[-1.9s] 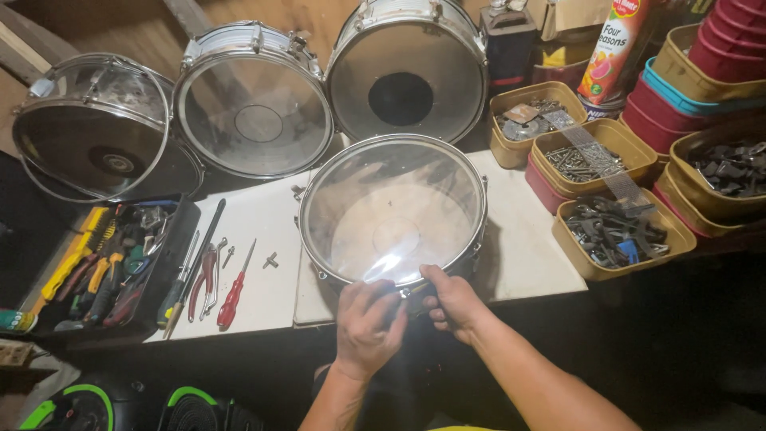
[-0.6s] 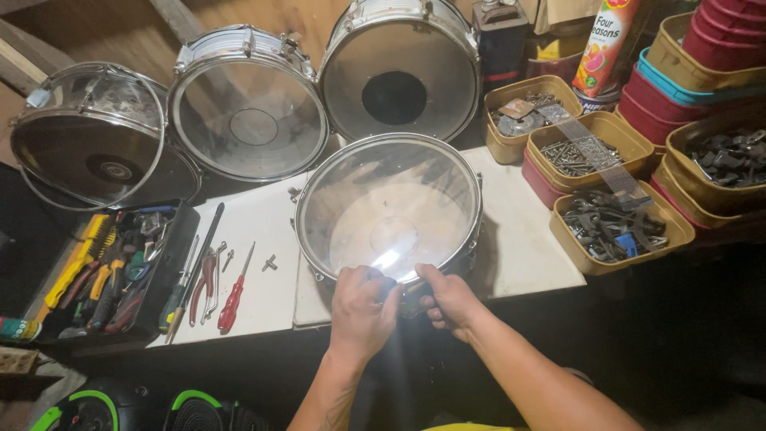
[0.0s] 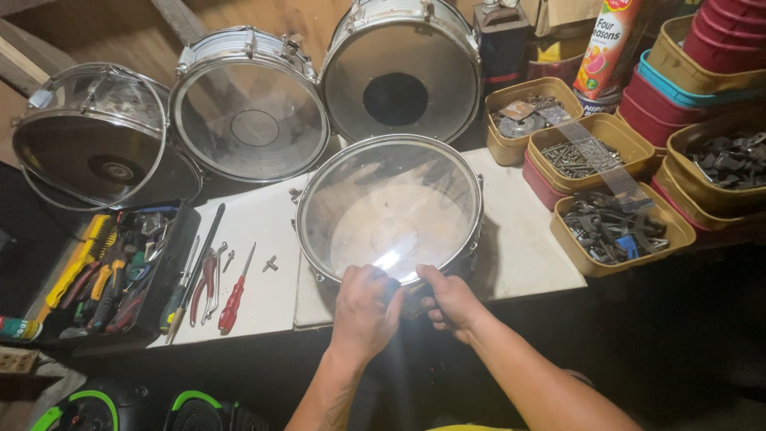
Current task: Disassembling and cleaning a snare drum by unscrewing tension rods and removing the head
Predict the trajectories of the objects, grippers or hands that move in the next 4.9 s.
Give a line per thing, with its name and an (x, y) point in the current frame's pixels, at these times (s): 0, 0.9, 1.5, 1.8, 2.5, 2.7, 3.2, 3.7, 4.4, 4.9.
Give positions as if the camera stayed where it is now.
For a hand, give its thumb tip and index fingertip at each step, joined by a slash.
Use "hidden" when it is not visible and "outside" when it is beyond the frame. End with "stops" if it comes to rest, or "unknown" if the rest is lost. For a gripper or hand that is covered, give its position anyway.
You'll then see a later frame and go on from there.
metal tension rod: hidden hidden hidden hidden (386, 301) (383, 298) (377, 299) (381, 294) (388, 286) (388, 286)
left hand: (404, 289)/(395, 289) (401, 286)/(388, 288) (386, 299)/(399, 289) (400, 293)/(388, 295) (397, 295)/(398, 290) (402, 295)/(393, 289) (406, 299)/(387, 285) (387, 300)/(398, 290) (376, 294)/(371, 285) (405, 282)/(393, 289)
right hand: (417, 267)/(418, 290) (414, 284)/(448, 309) (409, 311)/(405, 306) (407, 305)/(407, 308) (410, 307)/(411, 307) (420, 310)/(411, 303) (407, 308)/(410, 309) (406, 304)/(409, 307) (399, 301)/(410, 299) (433, 293)/(439, 283)

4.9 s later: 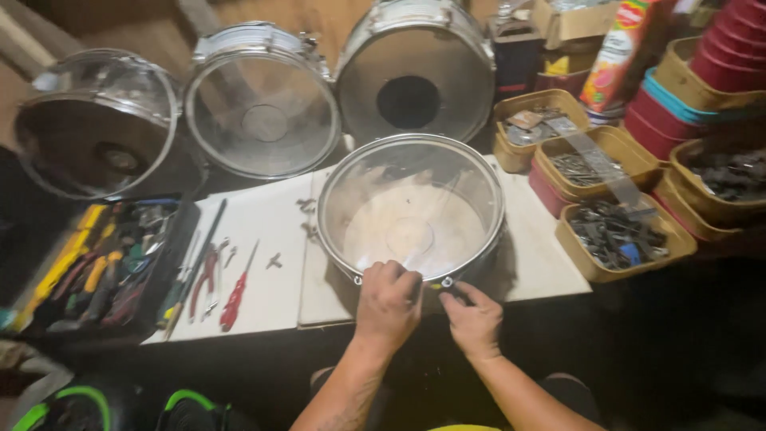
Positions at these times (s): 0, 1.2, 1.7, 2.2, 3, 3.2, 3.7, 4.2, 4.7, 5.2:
drum with clear head and chrome rim: (410, 215) (429, 214) (413, 210) (416, 214) (407, 226) (418, 229) (410, 231) stops
metal tension rod: (230, 255) hidden hidden hidden (485, 252) (487, 256) stops
left hand: (423, 280)/(412, 287) (241, 274)/(227, 264) (237, 250)/(238, 253) (236, 218)/(236, 216) (497, 250)/(509, 239) (504, 260)/(510, 242) (501, 254)/(509, 255) (510, 258)/(509, 258) (513, 252)/(502, 250) (506, 255)/(502, 254)
right hand: (445, 294)/(451, 284) (485, 281)/(497, 275) (479, 277)/(476, 277) (484, 281)/(483, 279) (457, 305)/(461, 304) (496, 310)/(497, 296) (507, 282)/(494, 262) (514, 281)/(495, 260) (506, 281)/(496, 259) (502, 270)/(498, 257)

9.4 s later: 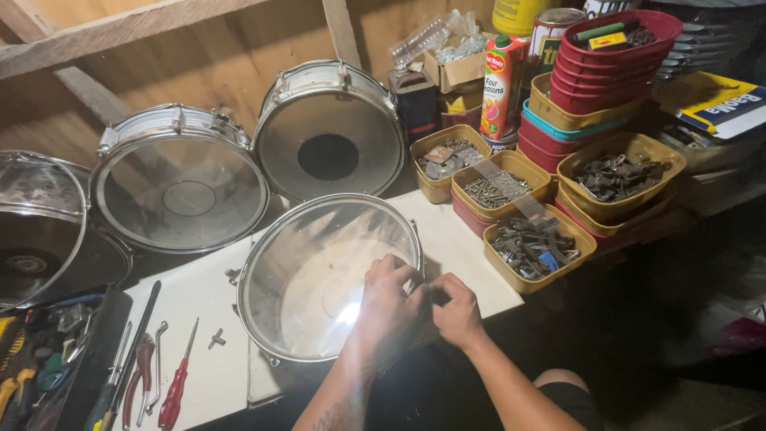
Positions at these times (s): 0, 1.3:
left hand: (421, 291)/(419, 284) (193, 394)/(184, 384)

